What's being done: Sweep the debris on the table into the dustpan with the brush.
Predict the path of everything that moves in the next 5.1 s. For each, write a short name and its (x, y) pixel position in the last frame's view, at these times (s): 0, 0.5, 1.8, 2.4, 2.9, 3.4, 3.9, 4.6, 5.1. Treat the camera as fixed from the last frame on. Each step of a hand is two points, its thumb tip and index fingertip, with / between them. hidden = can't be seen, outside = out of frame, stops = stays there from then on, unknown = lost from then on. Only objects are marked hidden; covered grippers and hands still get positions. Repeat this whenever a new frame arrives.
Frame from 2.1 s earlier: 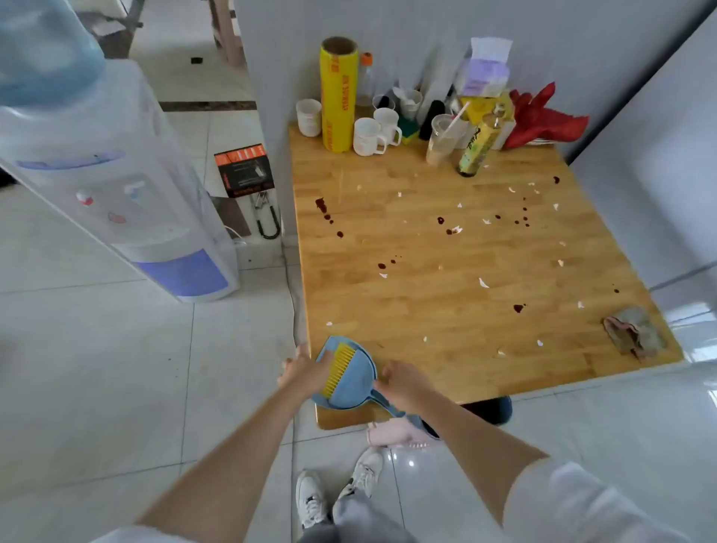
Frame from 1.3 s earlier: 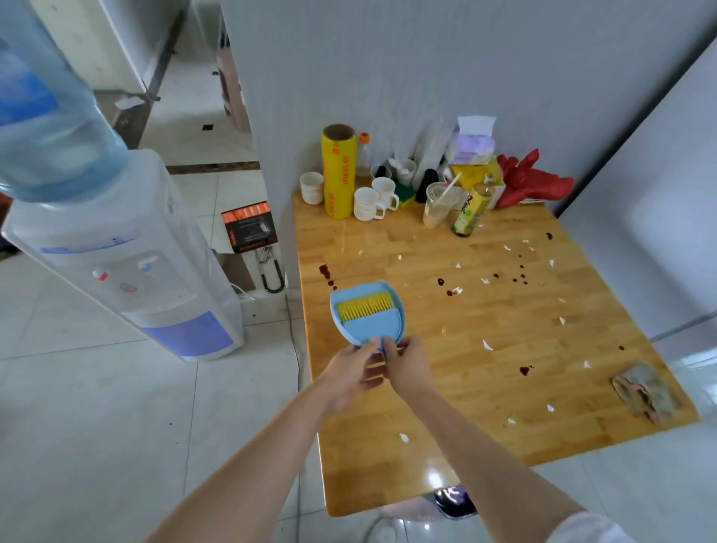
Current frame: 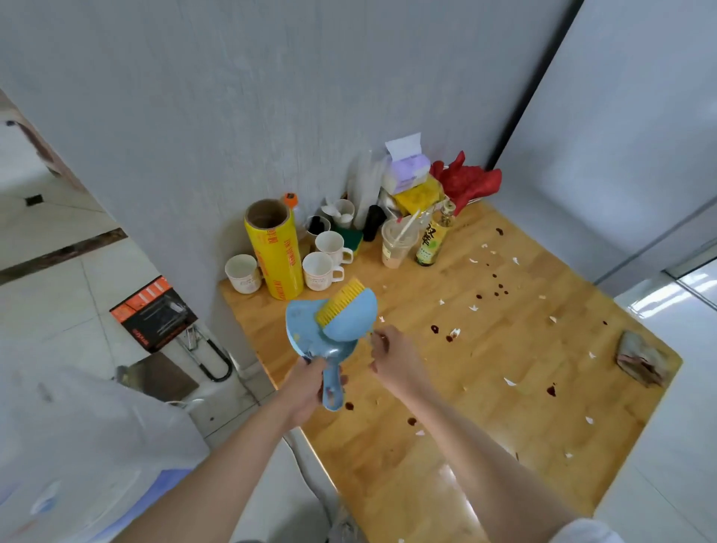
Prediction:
blue dustpan: (319, 333) (326, 307) (227, 340) (215, 375) (237, 373) (239, 368) (236, 368) (243, 377) (239, 381)
blue hand brush with yellow bristles: (348, 312) (438, 277) (355, 314) (333, 308) (300, 306) (283, 305) (265, 313) (257, 319) (246, 336)
left hand: (336, 356)/(338, 356) (316, 326)/(315, 327) (202, 361)/(208, 361) (194, 391)/(191, 386) (217, 391)/(215, 393) (221, 389)/(222, 389) (223, 387)/(224, 384) (222, 395)/(220, 398) (217, 400)/(222, 396)
right hand: (376, 336)/(370, 347) (457, 271)/(451, 273) (374, 302)/(371, 311) (351, 293)/(350, 301) (321, 291)/(321, 307) (294, 301)/(292, 300) (276, 307)/(273, 305) (270, 309)/(269, 314) (257, 322)/(258, 328)

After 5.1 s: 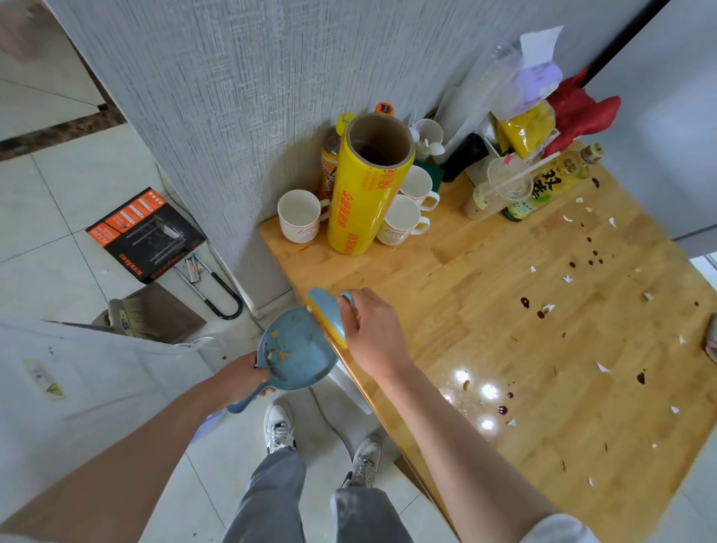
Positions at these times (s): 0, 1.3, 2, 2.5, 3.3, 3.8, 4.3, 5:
blue dustpan: (295, 353) (371, 468) (387, 511) (408, 532) (418, 524) (413, 525) (417, 533) (427, 542)
blue hand brush with yellow bristles: (328, 316) (556, 325) (494, 421) (555, 483) (573, 464) (542, 488) (520, 513) (579, 498)
left hand: (270, 375)/(276, 372) (353, 506)/(359, 515) outside outside outside outside outside outside
right hand: (345, 298)/(342, 304) (590, 327)/(573, 322) (526, 413)/(510, 411) (599, 483)/(581, 479) (601, 467)/(584, 455) (571, 490)/(554, 480) (552, 516)/(534, 504) (611, 499)/(592, 484)

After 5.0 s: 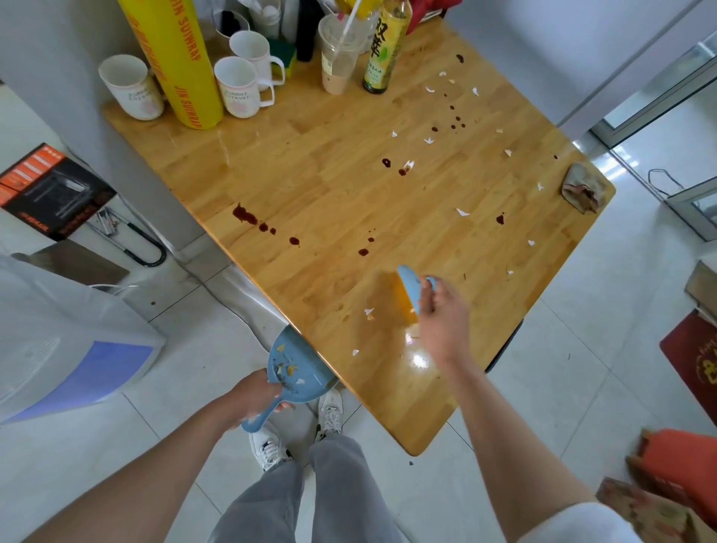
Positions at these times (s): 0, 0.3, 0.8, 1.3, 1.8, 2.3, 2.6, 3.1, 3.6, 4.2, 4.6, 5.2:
blue dustpan: (297, 368) (294, 367) (299, 378) (311, 390) (296, 379) (299, 385) (290, 383) (290, 383) (265, 381) (395, 349) (452, 344) (481, 287)
blue hand brush with yellow bristles: (409, 291) (346, 304) (316, 345) (450, 326) (326, 351) (327, 361) (325, 353) (343, 341) (330, 336) (483, 291) (529, 301) (572, 195)
left hand: (281, 392)/(291, 394) (276, 391)/(282, 395) (275, 406)/(281, 408) (290, 410)/(295, 413) (272, 404)/(280, 406) (272, 413)/(282, 415) (264, 410)/(271, 411) (265, 406)/(276, 407) (240, 407)/(247, 414) (386, 393)/(393, 397) (446, 384)/(455, 379) (486, 321)/(488, 316)
right hand: (429, 281)/(423, 280) (366, 298)/(359, 292) (338, 347)/(329, 338) (476, 321)/(468, 319) (347, 343)/(340, 344) (350, 354)/(341, 350) (347, 335)/(348, 359) (368, 321)/(358, 332) (359, 316)/(349, 321) (518, 279)/(490, 278) (553, 285)/(547, 288) (596, 184)/(581, 187)

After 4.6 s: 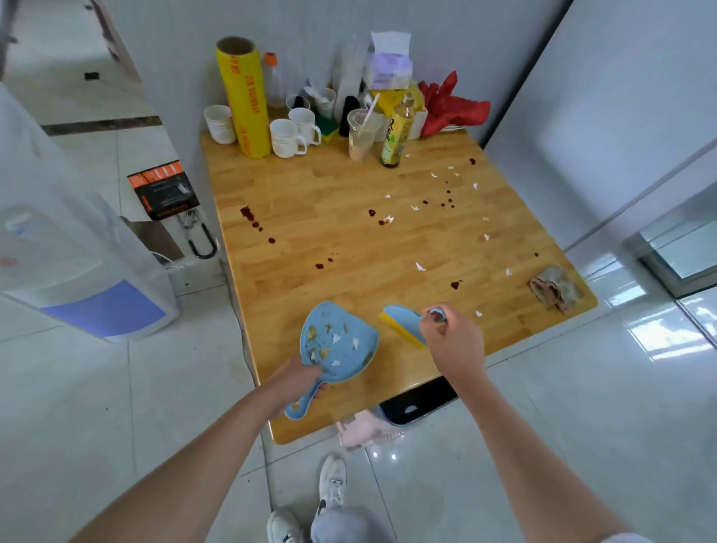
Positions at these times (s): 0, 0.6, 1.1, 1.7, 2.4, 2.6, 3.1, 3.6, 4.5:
blue dustpan: (336, 345) (392, 318) (391, 286) (377, 289) (375, 301) (368, 310) (374, 332) (386, 355) (393, 372)
blue hand brush with yellow bristles: (404, 325) (482, 259) (449, 194) (409, 202) (411, 224) (411, 248) (410, 269) (465, 229) (408, 248)
left hand: (315, 375)/(327, 376) (385, 347)/(391, 346) (395, 317)/(406, 319) (381, 319)/(387, 319) (380, 333)/(389, 331) (375, 341)/(380, 337) (379, 366)/(390, 366) (393, 390)/(400, 388) (398, 407)/(408, 406)
right hand: (428, 317)/(423, 319) (503, 255)/(493, 256) (465, 180)/(455, 185) (417, 188)/(412, 194) (421, 214)/(413, 218) (424, 235)/(414, 241) (420, 257)/(412, 262) (477, 211)/(469, 217) (414, 233)/(408, 241)

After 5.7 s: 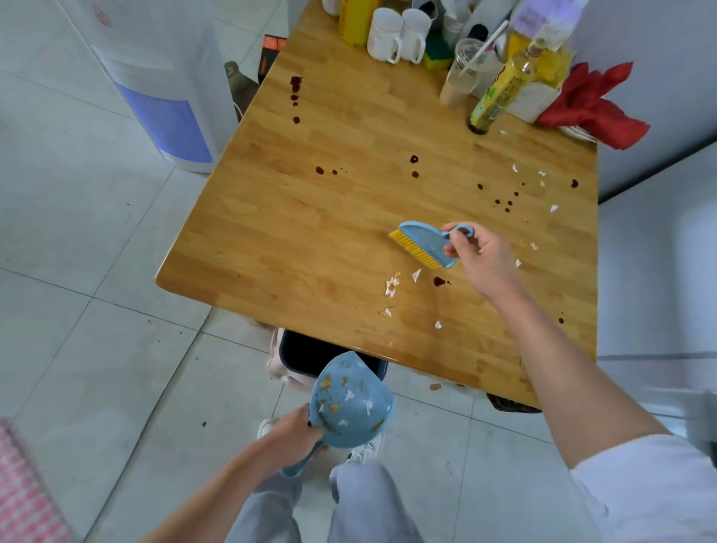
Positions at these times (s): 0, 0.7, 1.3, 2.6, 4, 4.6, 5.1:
blue dustpan: (350, 402) (383, 393) (379, 385) (383, 385) (423, 381) (514, 263) (516, 201)
blue hand brush with yellow bristles: (425, 243) (414, 302) (403, 279) (405, 355) (549, 362) (665, 237) (622, 161)
left hand: (318, 432)/(328, 430) (368, 436)/(381, 437) (374, 423)/(380, 422) (375, 423)/(384, 425) (409, 426)/(413, 425) (504, 301)/(511, 301) (507, 234)/(514, 236)
right hand: (456, 232)/(443, 231) (434, 286)/(420, 287) (422, 272)/(408, 269) (422, 347)/(410, 341) (599, 346)/(577, 347) (707, 222)/(689, 223) (652, 152)/(644, 159)

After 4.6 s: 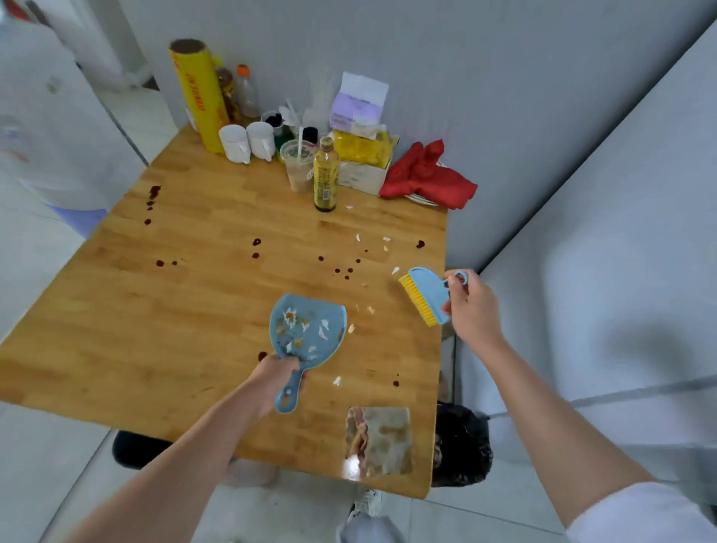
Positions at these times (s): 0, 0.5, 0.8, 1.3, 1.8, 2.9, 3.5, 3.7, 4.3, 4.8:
blue dustpan: (306, 333) (312, 274) (297, 260) (292, 257) (308, 258) (304, 302) (296, 322) (292, 328) (273, 378) (254, 431)
blue hand brush with yellow bristles: (426, 294) (395, 228) (376, 204) (350, 215) (378, 229) (387, 284) (383, 272) (380, 287) (365, 296) (340, 333)
left hand: (294, 373)/(304, 371) (303, 306)/(312, 306) (291, 287)/(297, 288) (289, 282)/(295, 280) (304, 286)/(310, 283) (301, 335)/(308, 333) (296, 353)/(302, 349) (291, 363)/(298, 358) (264, 418)/(274, 413) (242, 477)/(252, 470)
right hand: (454, 277)/(443, 280) (414, 219)/(413, 224) (393, 199)/(389, 202) (368, 209)/(364, 211) (391, 219)/(388, 223) (393, 269)/(391, 277) (387, 267)/(387, 278) (384, 274)/(383, 286) (376, 285)/(371, 293) (343, 313)/(342, 323)

